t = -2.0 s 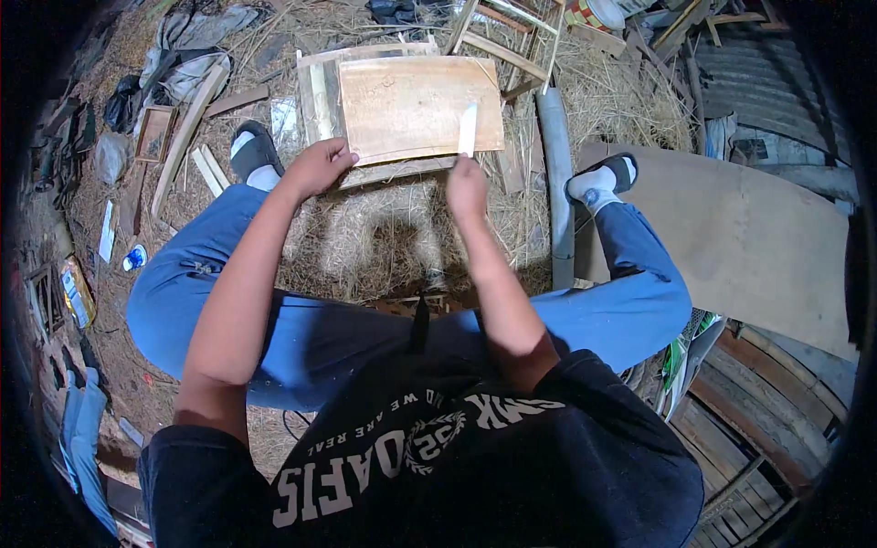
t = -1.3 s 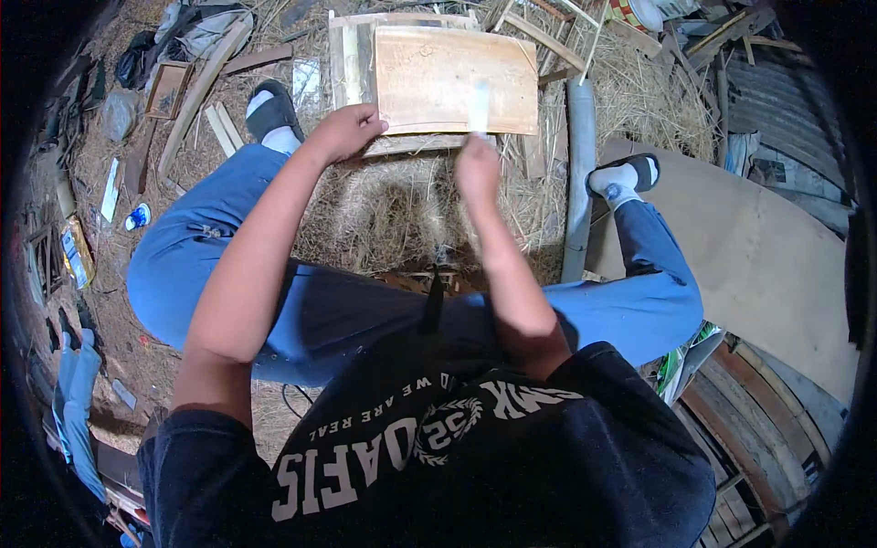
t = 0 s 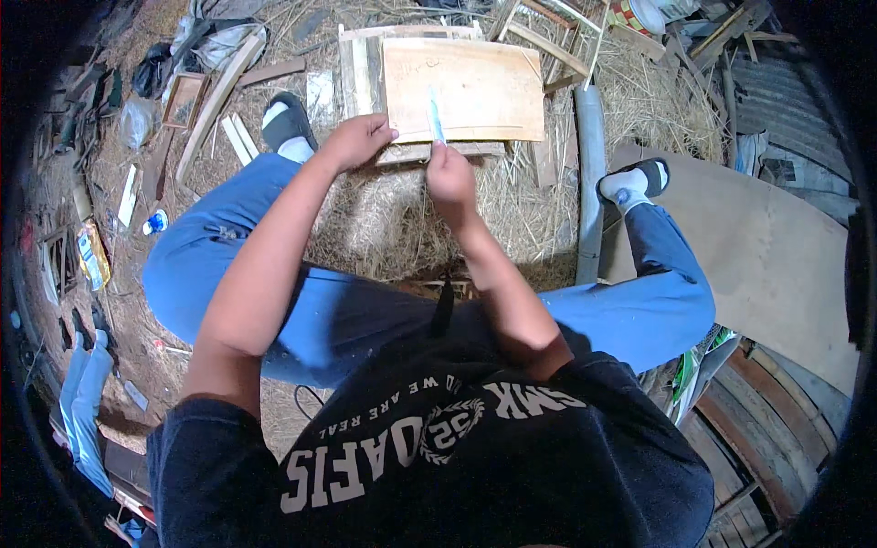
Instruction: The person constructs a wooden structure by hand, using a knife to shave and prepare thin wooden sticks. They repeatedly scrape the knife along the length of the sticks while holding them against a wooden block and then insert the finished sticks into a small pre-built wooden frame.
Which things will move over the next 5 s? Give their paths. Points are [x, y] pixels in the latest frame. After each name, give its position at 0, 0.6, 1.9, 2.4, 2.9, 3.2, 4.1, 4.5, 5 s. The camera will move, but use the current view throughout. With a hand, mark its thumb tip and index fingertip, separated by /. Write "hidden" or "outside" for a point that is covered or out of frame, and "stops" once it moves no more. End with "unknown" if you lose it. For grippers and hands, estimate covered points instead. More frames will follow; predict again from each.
black-handled knife: [438, 133] [461, 129] [613, 20] [633, 42] [633, 2] [760, 76] [732, 32] [720, 26] [750, 62]
thin wooden stick: [452, 129] [451, 126] [494, 79] [524, 76] [569, 28] [645, 28] [645, 15] [649, 34] [615, 94]
left hand: [397, 131]/[381, 138] [399, 134]/[380, 138] [442, 94]/[430, 110] [491, 78]/[471, 62] [551, 37]/[545, 38] [568, 46]/[560, 43] [558, 12]/[562, 20] [588, 44]/[583, 49] [679, 69]/[667, 72]
right hand: [445, 142]/[440, 161] [450, 144]/[443, 161] [590, 16]/[586, 17] [607, 27]/[604, 37] [588, 10]/[592, 24] [725, 54]/[720, 66] [702, 22]/[695, 26] [692, 25]/[680, 27] [729, 67]/[719, 59]

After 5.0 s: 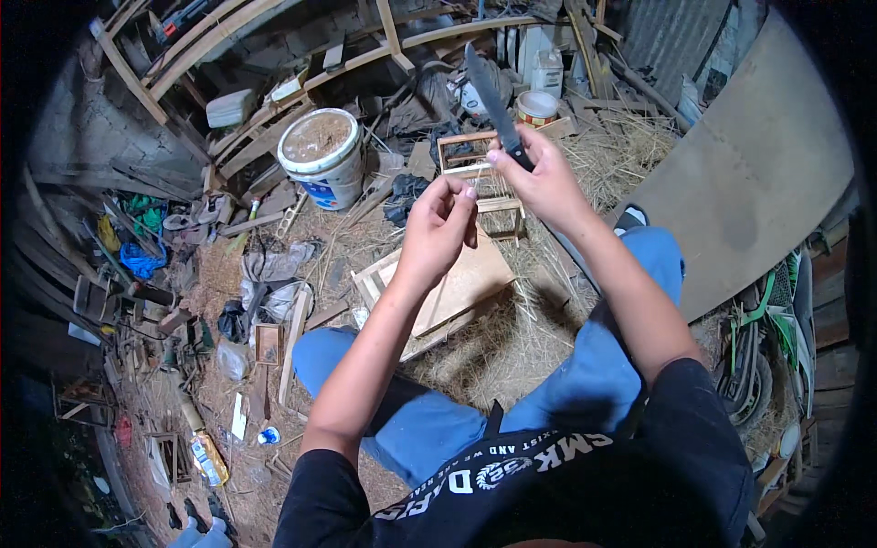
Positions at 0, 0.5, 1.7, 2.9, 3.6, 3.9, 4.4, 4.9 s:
black-handled knife: [503, 123] [500, 160] [529, 134] [489, 224] [503, 215] [488, 250] [492, 225] [484, 272]
thin wooden stick: [456, 240] [456, 259] [480, 288] [485, 337] [483, 340] [486, 359] [484, 353] [492, 375]
left hand: [473, 190]/[475, 196] [468, 195]/[470, 202] [480, 215]/[491, 218] [474, 246]/[486, 245] [482, 250]/[487, 248] [489, 257]/[489, 240] [480, 256]/[484, 255] [489, 279]/[490, 267]
right hand: [492, 150]/[495, 147] [521, 180]/[513, 153] [558, 170]/[555, 159] [537, 232]/[524, 222] [554, 221]/[546, 211] [544, 245]/[527, 238] [545, 226]/[532, 216] [534, 261]/[519, 247]

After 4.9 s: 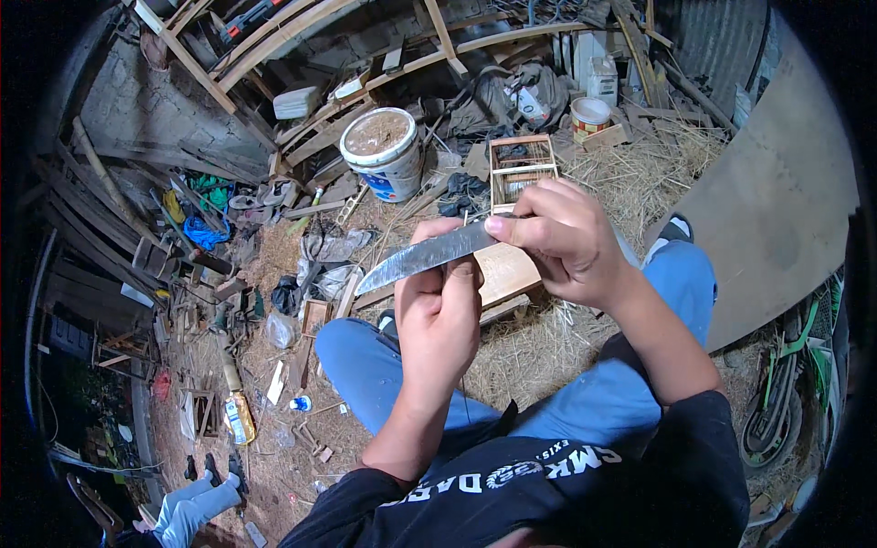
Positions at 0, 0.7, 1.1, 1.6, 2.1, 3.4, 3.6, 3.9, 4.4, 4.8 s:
black-handled knife: [466, 241] [463, 244] [467, 222] [493, 155] [451, 245] [454, 246] [492, 154] [498, 179] [506, 220] [483, 273]
thin wooden stick: [462, 332] [460, 336] [458, 325] [461, 312] [454, 333] [445, 334] [448, 310] [425, 272] [404, 267] [399, 247]
left hand: [465, 245]/[469, 236] [466, 248]/[473, 239] [452, 239]/[464, 235] [453, 234]/[466, 236] [464, 246]/[458, 222] [457, 253]/[460, 241] [448, 240]/[458, 240] [420, 216]/[424, 191] [384, 199]/[390, 196] [358, 192]/[365, 191]
right hand: [519, 238]/[492, 218] [521, 233]/[497, 219] [517, 230]/[495, 217] [533, 193]/[516, 173] [503, 245]/[478, 234] [510, 240]/[488, 230] [529, 181]/[520, 165] [516, 190]/[511, 184] [511, 225]/[514, 229] [492, 276]/[498, 272]

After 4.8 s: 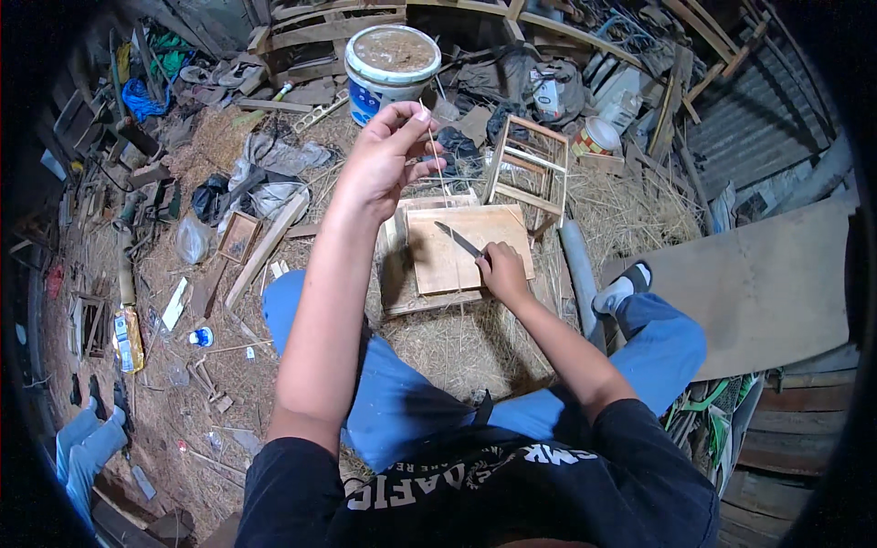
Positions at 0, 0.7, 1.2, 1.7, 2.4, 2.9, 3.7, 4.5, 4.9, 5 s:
black-handled knife: [473, 251] [473, 255] [473, 255] [473, 255] [473, 255] [473, 255] [473, 255] [487, 265] [490, 261] [495, 260]
thin wooden stick: [447, 205] [461, 201] [464, 206] [476, 214] [470, 215] [469, 215] [460, 199] [456, 228] [446, 257] [450, 254]
left hand: [427, 113]/[429, 115] [429, 107]/[431, 112] [402, 97]/[403, 98] [452, 149]/[453, 139] [454, 155]/[449, 136] [450, 151]/[445, 138] [445, 156]/[443, 146] [461, 204]/[468, 201] [430, 249]/[428, 248] [423, 256]/[421, 256]
right hand: [480, 257]/[487, 255] [465, 206]/[466, 216] [472, 218]/[474, 230] unknown

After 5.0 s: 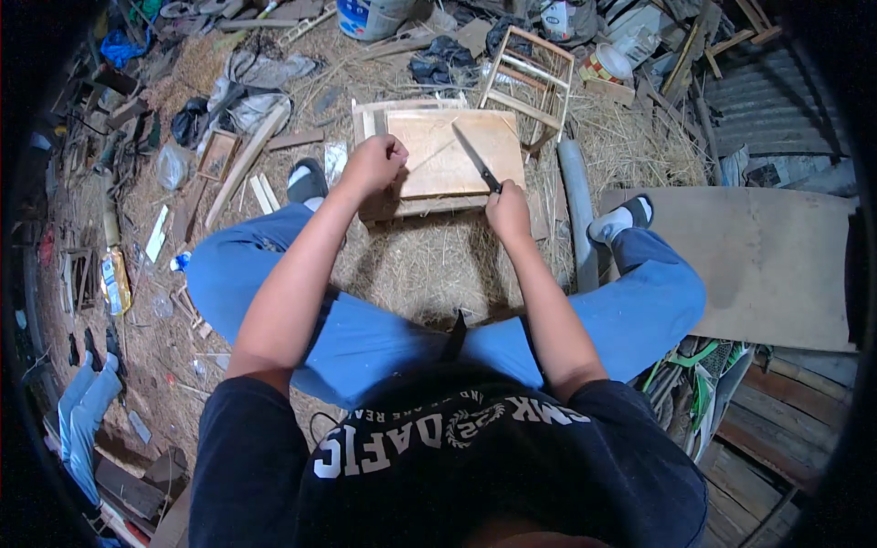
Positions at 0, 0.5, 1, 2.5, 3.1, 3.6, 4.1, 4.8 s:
black-handled knife: [481, 167] [456, 182] [459, 191] [462, 188] [463, 185] [458, 186] [497, 162] [530, 157]
thin wooden stick: [430, 158] [433, 182] [440, 185] [437, 189] [436, 189] [434, 190] [456, 185] [470, 172]
left hand: [400, 159]/[398, 159] [390, 190]/[383, 188] [396, 192]/[389, 185] [393, 200]/[385, 200] [392, 194]/[389, 195] [392, 195]/[386, 196] [422, 189]/[416, 194] [423, 186]/[420, 191]
right hand: [496, 195]/[499, 192] [465, 203]/[465, 210] [462, 209]/[462, 220] [466, 204]/[466, 211] [467, 202]/[466, 211] [464, 202]/[463, 211] [490, 171]/[490, 180] [523, 163]/[517, 165]

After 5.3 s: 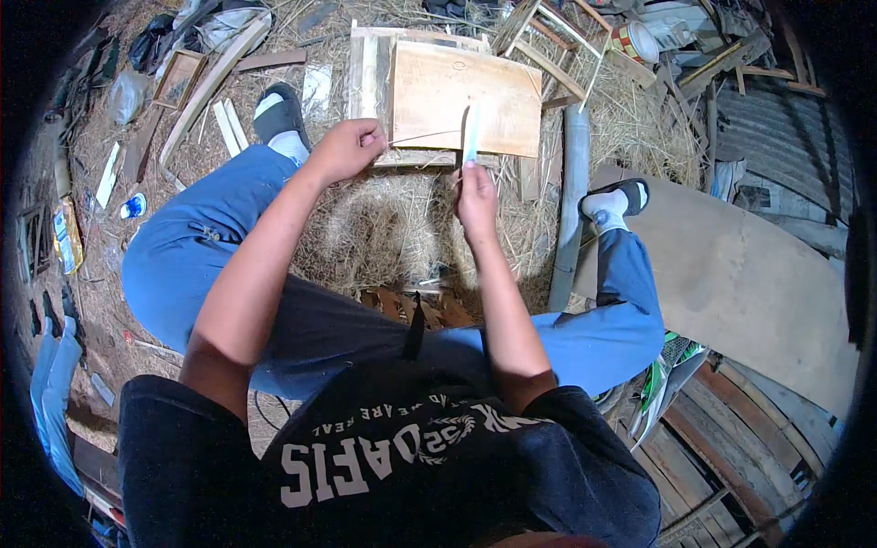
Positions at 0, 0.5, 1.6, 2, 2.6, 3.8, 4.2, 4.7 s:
black-handled knife: [470, 151] [468, 144] [438, 139] [461, 139] [470, 136] [477, 134] [448, 137] [452, 137]
right hand: [472, 164]/[460, 176] [469, 159]/[461, 169] [452, 150]/[446, 167] [452, 152]/[444, 168] [464, 150]/[456, 169] [470, 148]/[463, 168] [456, 152]/[450, 169] [458, 149]/[451, 170]

